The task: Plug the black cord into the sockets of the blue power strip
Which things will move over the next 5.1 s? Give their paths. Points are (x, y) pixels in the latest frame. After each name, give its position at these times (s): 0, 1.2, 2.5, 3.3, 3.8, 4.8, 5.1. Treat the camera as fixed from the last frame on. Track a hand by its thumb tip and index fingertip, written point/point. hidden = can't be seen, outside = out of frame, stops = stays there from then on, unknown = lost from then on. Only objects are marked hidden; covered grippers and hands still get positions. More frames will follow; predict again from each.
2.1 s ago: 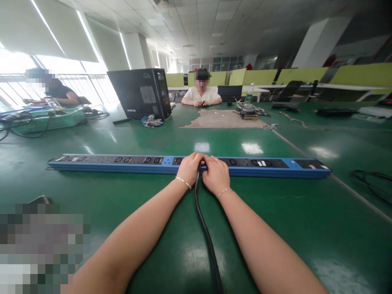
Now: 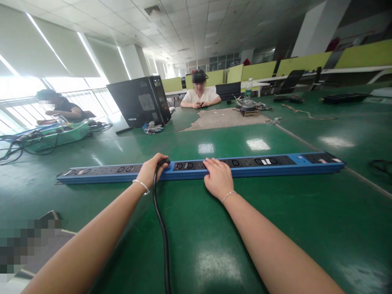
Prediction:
black power cord with plug: (159, 212) (162, 213) (166, 217) (167, 218) (173, 209) (129, 221) (130, 221)
left hand: (167, 164)/(167, 158) (165, 168)/(173, 164) (170, 161)/(169, 161) (170, 161)/(167, 162) (165, 148)/(164, 150) (138, 162)/(135, 163) (139, 162)/(136, 162)

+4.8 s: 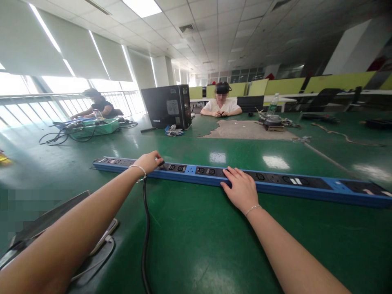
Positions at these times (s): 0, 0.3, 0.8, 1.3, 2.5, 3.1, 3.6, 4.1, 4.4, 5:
black power cord with plug: (148, 214) (149, 214) (148, 216) (151, 218) (149, 218) (144, 202) (168, 217) (170, 218) (171, 220) (172, 222)
left hand: (162, 160)/(159, 161) (163, 160)/(160, 160) (164, 162)/(161, 162) (165, 163)/(161, 163) (163, 162)/(160, 163) (154, 136)/(151, 137) (187, 163)/(186, 163) (190, 165)/(188, 165) stops

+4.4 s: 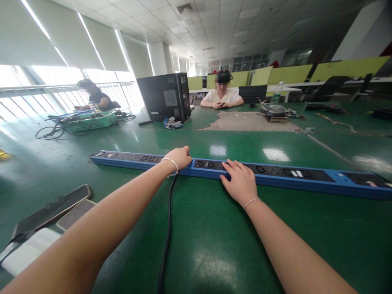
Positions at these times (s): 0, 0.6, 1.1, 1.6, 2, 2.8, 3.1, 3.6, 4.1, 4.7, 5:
black power cord with plug: (170, 212) (171, 215) (171, 215) (173, 215) (179, 209) (199, 216) (199, 217) (198, 218) (199, 216) (203, 217) (205, 218)
left hand: (189, 158)/(188, 158) (190, 159)/(188, 157) (191, 159)/(189, 158) (191, 159)/(189, 157) (200, 148)/(198, 149) (223, 158)/(220, 161) (226, 159)/(221, 159) (226, 161)/(220, 157) (223, 158)/(216, 164) (209, 172)/(204, 159) (209, 173)/(205, 159)

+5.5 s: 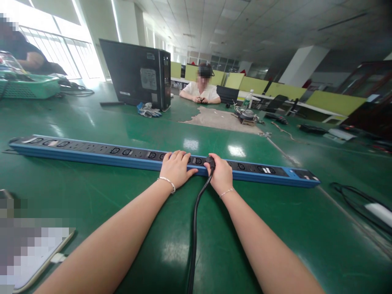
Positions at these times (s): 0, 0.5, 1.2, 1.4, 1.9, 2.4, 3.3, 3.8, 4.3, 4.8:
black power cord with plug: (195, 212) (197, 213) (268, 217) (265, 215) (263, 216) (255, 217) (252, 218) (306, 227) (298, 225) (297, 224)
right hand: (206, 164)/(209, 155) (209, 159)/(212, 153) (263, 162)/(258, 159) (259, 161)/(255, 158) (255, 162)/(252, 159) (253, 167)/(250, 160) (252, 166)/(251, 162) (310, 170)/(302, 167) (292, 169)/(291, 168) (288, 168)/(287, 167)

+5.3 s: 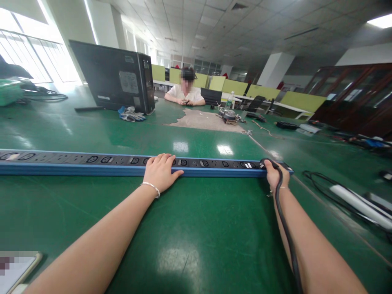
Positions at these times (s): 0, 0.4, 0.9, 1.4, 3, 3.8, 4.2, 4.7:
black power cord with plug: (281, 212) (275, 213) (288, 209) (289, 214) hidden (279, 214) (277, 213) (275, 217)
right hand: (265, 161)/(265, 162) (263, 164)/(263, 161) (282, 161)/(280, 159) (275, 163)/(274, 162) unknown

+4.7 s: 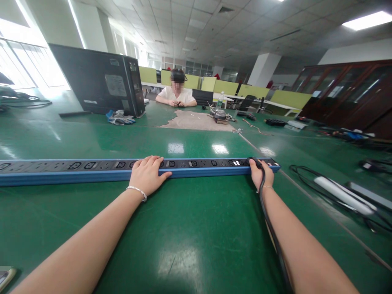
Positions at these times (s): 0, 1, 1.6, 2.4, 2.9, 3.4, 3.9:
black power cord with plug: (265, 212) (254, 207) (246, 209) (237, 213) (238, 214) (238, 218) (238, 214)
right hand: (252, 161)/(253, 160) (236, 155)/(235, 156) (227, 158)/(226, 159) (226, 162)/(226, 160) (225, 163)/(226, 160) (225, 163)/(226, 160) (229, 160)/(228, 159)

